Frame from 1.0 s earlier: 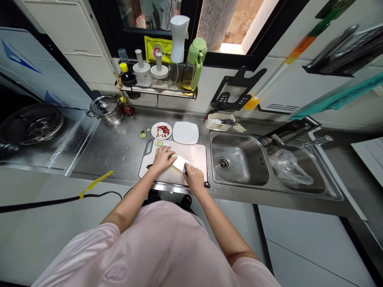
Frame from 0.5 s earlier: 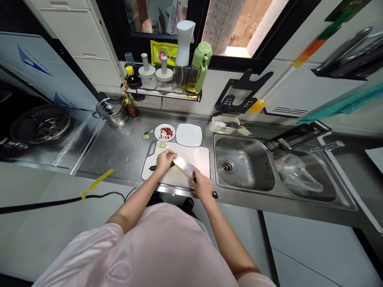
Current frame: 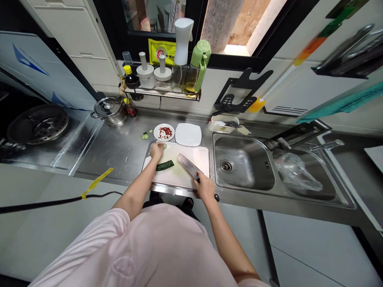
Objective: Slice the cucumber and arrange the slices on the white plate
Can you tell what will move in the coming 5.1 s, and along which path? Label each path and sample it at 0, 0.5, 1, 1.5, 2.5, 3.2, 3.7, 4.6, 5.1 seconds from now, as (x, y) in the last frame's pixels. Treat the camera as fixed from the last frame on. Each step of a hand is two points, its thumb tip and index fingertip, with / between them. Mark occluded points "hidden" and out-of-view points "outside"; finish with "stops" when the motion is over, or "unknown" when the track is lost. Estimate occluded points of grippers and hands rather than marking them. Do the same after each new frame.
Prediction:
cleaver with black handle: (191, 169) (190, 168) (191, 168) (191, 168) (179, 168) (177, 171) (177, 171) (177, 169) (174, 164)
dark green cucumber: (163, 166) (163, 166) (163, 166) (163, 166) (170, 169) stops
left hand: (164, 146)/(163, 145) (163, 146)/(163, 144) (163, 145)/(163, 144) (162, 147)/(162, 145) (172, 166)/(172, 164) (172, 168)/(173, 167) stops
right hand: (196, 180)/(198, 173) (196, 180)/(197, 173) (196, 180)/(198, 173) (196, 179)/(197, 172) (185, 178)/(185, 177) (183, 181)/(182, 180) (183, 182)/(182, 182) (182, 180)/(181, 180) (178, 174)/(178, 174)

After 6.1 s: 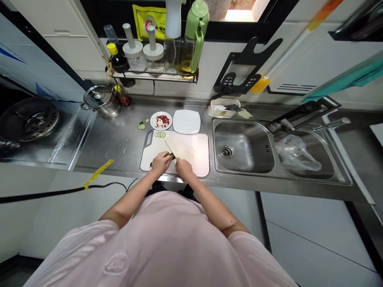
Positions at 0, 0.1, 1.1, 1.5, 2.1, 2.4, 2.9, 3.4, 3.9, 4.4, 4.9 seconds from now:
cleaver with black handle: (172, 153) (175, 156) (176, 158) (172, 152) (174, 155) (173, 153) (176, 159) (171, 151) (177, 160) (172, 152) (178, 161)
right hand: (179, 163)/(178, 163) (181, 166)/(180, 166) (182, 168)/(181, 168) (179, 162)/(177, 163) (180, 165)/(179, 165) (179, 163)/(177, 163) (182, 168)/(181, 169) (177, 161)/(176, 160) (183, 170)/(182, 170) (178, 162)/(177, 162) (185, 172)/(183, 172)

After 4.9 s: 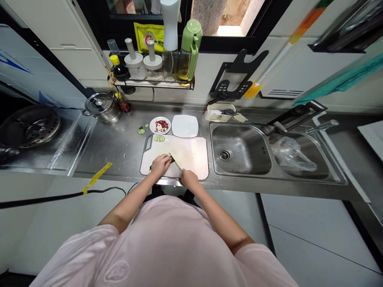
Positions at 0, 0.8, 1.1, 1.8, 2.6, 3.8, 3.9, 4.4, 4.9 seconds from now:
cleaver with black handle: (177, 164) (180, 159) (180, 159) (181, 164) (181, 163) (184, 160) stops
dark green cucumber: (163, 163) (163, 160) (162, 158) (160, 152) (160, 152) (160, 152) (160, 152) (160, 152) (165, 155)
thin cucumber slice: hidden (180, 156) (181, 157) (178, 157) (178, 157) (164, 139) stops
left hand: (171, 161)/(172, 160) (168, 155)/(169, 156) (166, 154)/(168, 154) (177, 158)/(177, 155) (177, 156)/(179, 155) (161, 140)/(163, 137) (161, 140)/(163, 138) (161, 145)/(162, 144) (167, 154)/(166, 155)
right hand: (184, 175)/(183, 175) (186, 172)/(186, 166) (187, 171)/(188, 164) (185, 172)/(185, 162) (186, 171)/(187, 162) (191, 170)/(192, 163) (191, 171)/(192, 163) (191, 169)/(191, 163) (188, 168)/(188, 165)

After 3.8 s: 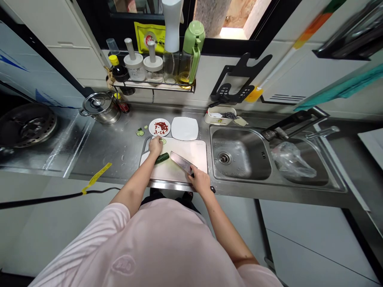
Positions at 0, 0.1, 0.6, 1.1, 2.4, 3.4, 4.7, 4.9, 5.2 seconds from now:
cleaver with black handle: (183, 163) (183, 163) (182, 162) (181, 161) (175, 166) (174, 167) (169, 158) (169, 158) (172, 161)
dark green cucumber: (160, 159) (160, 159) (160, 159) (162, 164) (165, 170) (165, 170) (163, 169) stops
left hand: (160, 142)/(162, 139) (160, 142)/(162, 141) (160, 147)/(161, 146) (165, 157)/(165, 158) (168, 164)/(170, 162) stops
right hand: (190, 174)/(191, 167) (190, 175)/(191, 167) (189, 173)/(190, 167) (187, 172)/(187, 168) (181, 177)/(180, 176) (181, 178)/(180, 177) (176, 169)/(175, 169) (176, 170)/(175, 170) (178, 173)/(178, 173)

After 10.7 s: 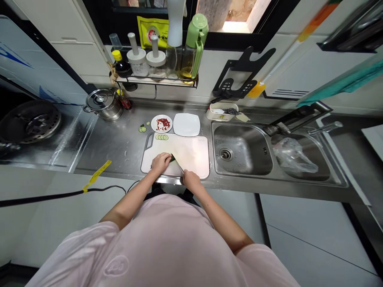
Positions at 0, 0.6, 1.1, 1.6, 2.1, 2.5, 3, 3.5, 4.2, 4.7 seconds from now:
small cucumber sliver: hidden hidden hidden (185, 156) (178, 160) (176, 157) (140, 132) (135, 130) (137, 132) hidden
left hand: (170, 158)/(172, 157) (170, 157)/(172, 156) (169, 156)/(171, 156) (166, 152)/(167, 153) (177, 160)/(176, 154) (176, 159)/(177, 156) (144, 131)/(143, 130) (139, 132)/(138, 130) (138, 132)/(137, 129) (162, 148)/(163, 146)
right hand: (185, 175)/(185, 175) (186, 176)/(186, 177) (190, 174)/(190, 172) (189, 171)/(191, 163) (183, 173)/(184, 164) (181, 172)/(182, 164) (187, 171)/(188, 163) (190, 172)/(191, 164) (189, 171)/(189, 168) (189, 169)/(189, 166)

